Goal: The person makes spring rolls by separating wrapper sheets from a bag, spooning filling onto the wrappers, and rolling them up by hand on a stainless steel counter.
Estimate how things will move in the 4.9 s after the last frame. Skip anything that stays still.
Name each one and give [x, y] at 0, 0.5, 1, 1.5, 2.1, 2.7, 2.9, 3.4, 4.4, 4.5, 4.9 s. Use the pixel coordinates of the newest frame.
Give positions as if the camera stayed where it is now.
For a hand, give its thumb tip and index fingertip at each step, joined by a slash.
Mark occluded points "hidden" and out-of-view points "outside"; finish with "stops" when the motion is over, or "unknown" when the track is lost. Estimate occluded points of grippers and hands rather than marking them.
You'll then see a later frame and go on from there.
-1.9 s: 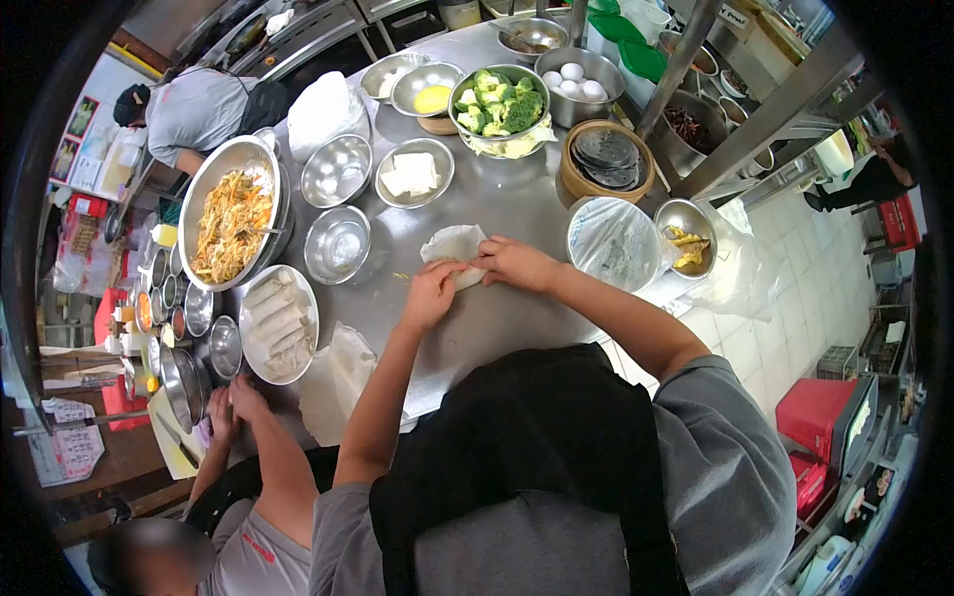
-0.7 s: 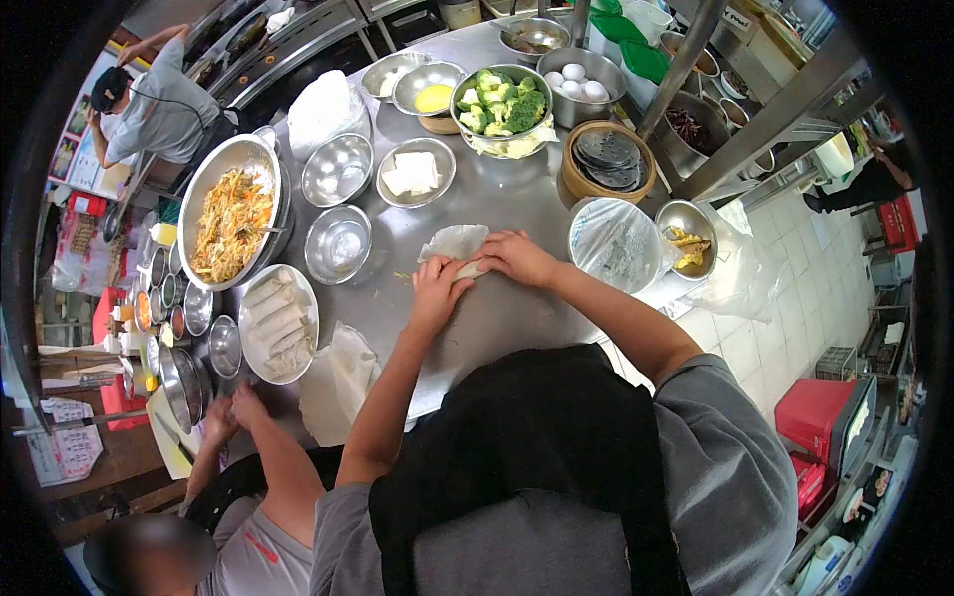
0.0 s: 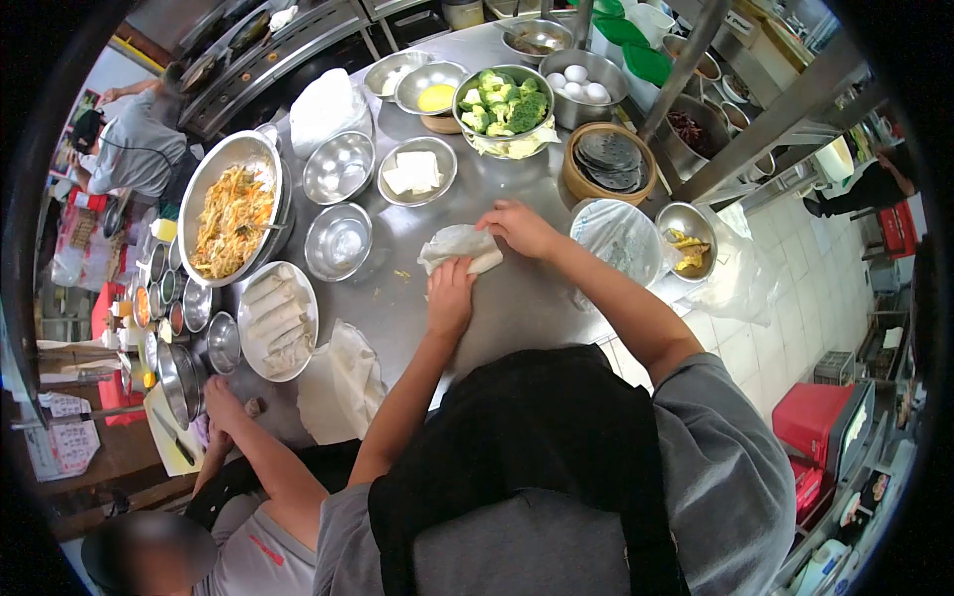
spring roll: [467, 258] [463, 257] [461, 257] [462, 258] [461, 260] [449, 265] [447, 266] [450, 264] [457, 260] stops
left hand: [474, 278]/[467, 257] [473, 277]/[468, 257] [472, 273]/[466, 256] [463, 263]/[464, 257] [457, 259]/[458, 257] [405, 261]/[406, 251] [421, 267]/[421, 261] [441, 263]/[433, 256] [464, 273]/[453, 250] stops
right hand: [487, 236]/[482, 230] [482, 249]/[482, 242] [476, 259]/[475, 251] [480, 268]/[474, 255] [480, 273]/[472, 248] [464, 279]/[453, 256] [465, 278]/[450, 257] [468, 275]/[450, 260] [466, 270]/[459, 252] [467, 272]/[456, 249] [483, 271]/[466, 245]

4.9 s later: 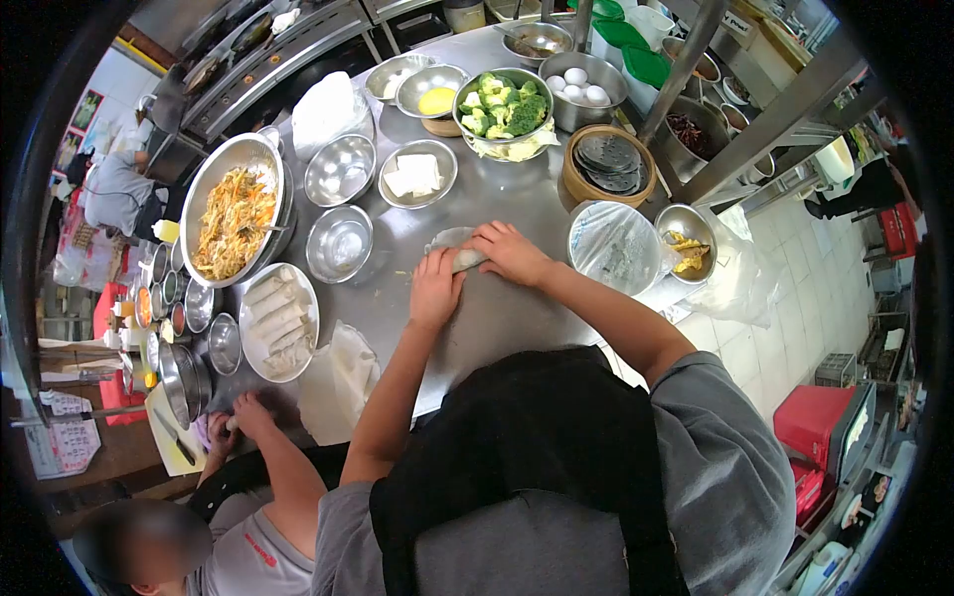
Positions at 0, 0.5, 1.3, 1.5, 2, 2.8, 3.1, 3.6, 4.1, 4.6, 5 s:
left hand: [463, 275]/[457, 249] [460, 274]/[455, 246] [465, 288]/[449, 267] [467, 284]/[447, 260] [470, 285]/[450, 259] [467, 286]/[447, 265] [468, 285]/[447, 263] [469, 284]/[451, 259] [468, 287]/[449, 262] [467, 291]/[450, 270] [469, 286]/[450, 259]
right hand: [483, 273]/[466, 247] [489, 267]/[474, 243] [359, 252]/[356, 252] [344, 235]/[335, 242] [449, 268]/[442, 257] [361, 252]/[353, 248] [355, 245]/[351, 246] [478, 239]/[456, 252] [456, 246]/[445, 242] [356, 247]/[357, 243] [419, 210]/[392, 226]

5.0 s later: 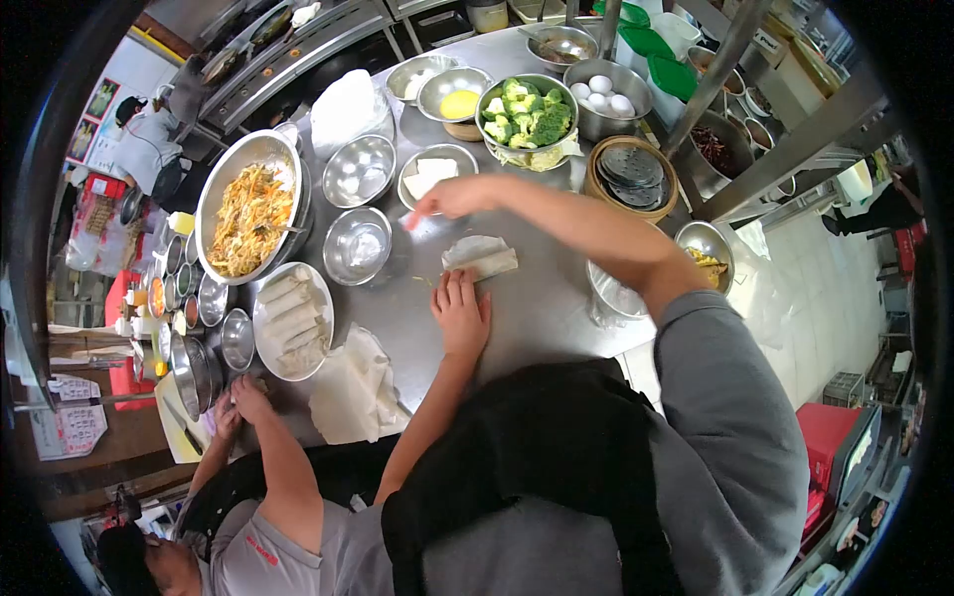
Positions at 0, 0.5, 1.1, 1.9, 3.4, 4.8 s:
left hand: [486, 296]/[468, 268] [486, 296]/[467, 270] [486, 295]/[468, 268] [486, 294]/[469, 270] [474, 280]/[470, 255] [469, 265]/[466, 237]
right hand: [438, 218]/[410, 233] [501, 236]/[477, 245] [523, 238]/[502, 251] [494, 246]/[477, 248] [495, 270]/[483, 256] [495, 250]/[481, 237]

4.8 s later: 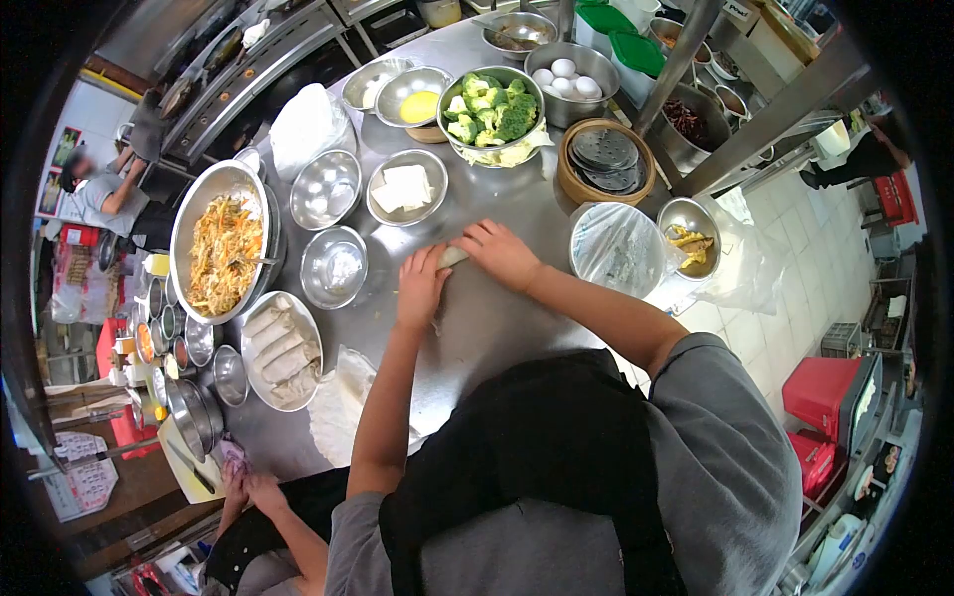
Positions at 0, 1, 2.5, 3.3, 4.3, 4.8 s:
spring roll: [452, 255] [446, 243] [458, 258] [454, 259] [269, 321] [264, 323]
left hand: [450, 273]/[443, 245] [438, 263]/[430, 237] [438, 278]/[434, 258] [450, 286]/[439, 250] [283, 335]/[271, 307] [264, 340]/[255, 318]
right hand: [474, 254]/[458, 243] [471, 245]/[458, 223] [484, 251]/[473, 230] [479, 266]/[454, 233] [479, 267]/[460, 228] [485, 265]/[466, 227]

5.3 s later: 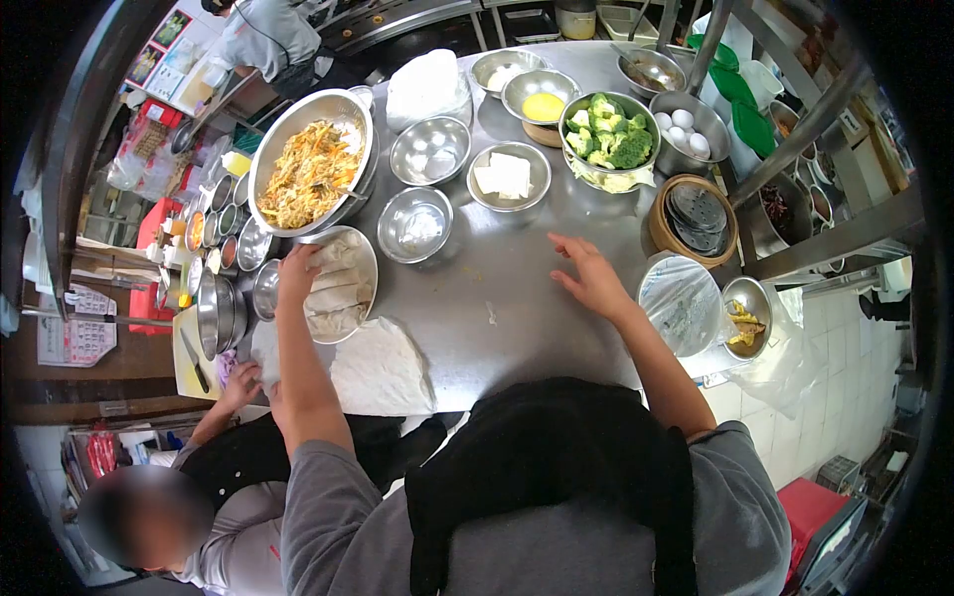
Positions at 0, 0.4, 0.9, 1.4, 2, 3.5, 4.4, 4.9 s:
stack of wrapper sheets: [380, 370] [380, 370] [380, 370] [380, 370] [380, 370] [400, 377] [464, 303] [395, 341]
single round wrapper sheet: hidden hidden [372, 365] [370, 365] [370, 366] [390, 368] [377, 298] [375, 196]
left hand: [319, 272]/[318, 249] [325, 267]/[317, 240] [424, 366]/[403, 368] [401, 368]/[405, 370] [402, 368]/[405, 369] [403, 358]/[403, 356] [307, 265]/[289, 259] [351, 66]/[358, 51]
right hand: [558, 275]/[552, 235] [560, 278]/[552, 239] [537, 304]/[528, 276] [522, 323]/[509, 302] [424, 387]/[429, 375] [431, 377]/[431, 381] [474, 333]/[468, 321] [393, 370]/[394, 374]

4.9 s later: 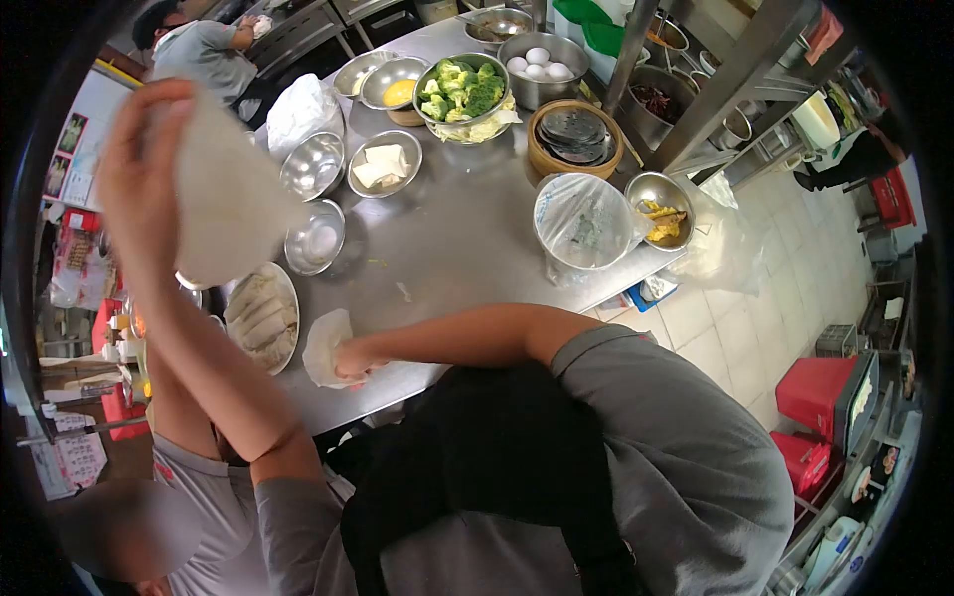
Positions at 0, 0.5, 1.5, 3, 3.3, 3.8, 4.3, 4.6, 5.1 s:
single round wrapper sheet: [227, 194] [406, 211] [453, 268] [451, 255] [457, 255] [448, 253] stops
left hand: [179, 104]/[183, 93] [410, 214]/[426, 195] [431, 335]/[437, 327] [446, 283]/[453, 260] [452, 285]/[452, 254] [414, 282]/[399, 261] [408, 259]/[395, 249] [410, 250]/[395, 237] [406, 255]/[402, 243]
right hand: [334, 376]/[338, 381] [444, 215]/[442, 164] [514, 299]/[506, 294] [496, 269]/[495, 262] [480, 279]/[473, 268] [497, 255]/[488, 236] [493, 229]/[492, 218] [488, 225]/[488, 221] [486, 245]/[483, 234]

